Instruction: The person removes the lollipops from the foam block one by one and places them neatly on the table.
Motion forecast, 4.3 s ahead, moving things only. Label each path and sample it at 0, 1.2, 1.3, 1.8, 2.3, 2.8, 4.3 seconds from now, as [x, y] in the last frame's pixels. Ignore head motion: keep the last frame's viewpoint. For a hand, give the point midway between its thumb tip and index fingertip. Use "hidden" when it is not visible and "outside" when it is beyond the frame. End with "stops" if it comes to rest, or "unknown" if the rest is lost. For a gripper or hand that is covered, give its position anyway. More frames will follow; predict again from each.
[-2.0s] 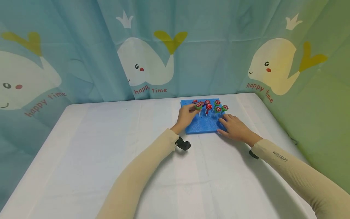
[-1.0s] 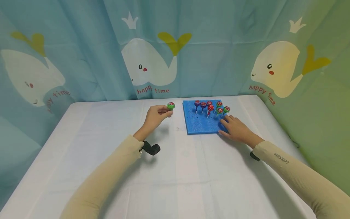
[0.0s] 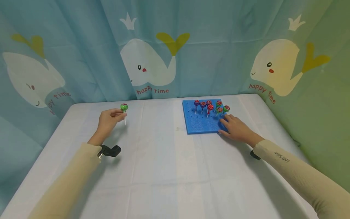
green lollipop: [124, 109] [112, 121] [112, 121] [115, 121] [116, 121] [116, 122] hidden
left hand: [124, 112] [110, 125] [110, 125] [111, 125] [112, 125] [113, 125] [139, 107]

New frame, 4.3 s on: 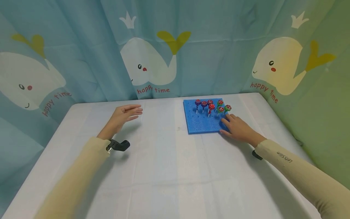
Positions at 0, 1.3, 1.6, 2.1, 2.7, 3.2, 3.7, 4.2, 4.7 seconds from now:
left hand: [139, 107] [181, 102] [187, 100] [194, 100] [198, 101] [197, 103] [198, 103] [197, 100] [195, 98]

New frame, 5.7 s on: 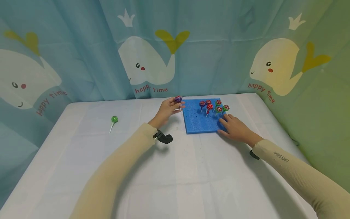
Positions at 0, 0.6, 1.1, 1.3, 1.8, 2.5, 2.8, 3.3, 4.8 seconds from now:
purple lollipop: [179, 101] [171, 104] [162, 106] [159, 107] [150, 107] [134, 107] [126, 107] [121, 112] [121, 121]
left hand: [181, 100] [173, 103] [165, 106] [161, 107] [151, 106] [133, 106] [125, 106] [121, 112] [119, 121]

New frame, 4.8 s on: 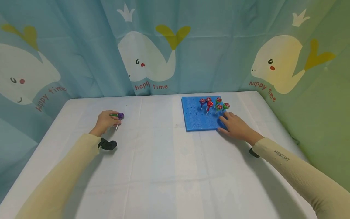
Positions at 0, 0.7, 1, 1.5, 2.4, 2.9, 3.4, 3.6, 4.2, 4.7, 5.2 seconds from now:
left hand: [118, 118] [120, 118] [120, 119] [119, 118] [120, 108] [128, 106] [143, 105] [152, 105] [175, 104] [187, 100] [195, 100]

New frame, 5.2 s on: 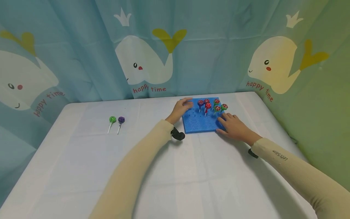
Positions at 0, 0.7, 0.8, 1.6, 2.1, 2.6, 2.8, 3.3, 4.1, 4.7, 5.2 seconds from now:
purple lollipop: [201, 105] [201, 105] [201, 104] [200, 104] [200, 104] [199, 104] [197, 104] [194, 101] [192, 101] [191, 103] [185, 103]
left hand: [193, 101] [200, 103] [201, 103] [201, 105] [201, 105] [200, 105] [199, 104] [196, 102] [195, 103] [193, 106] [187, 107]

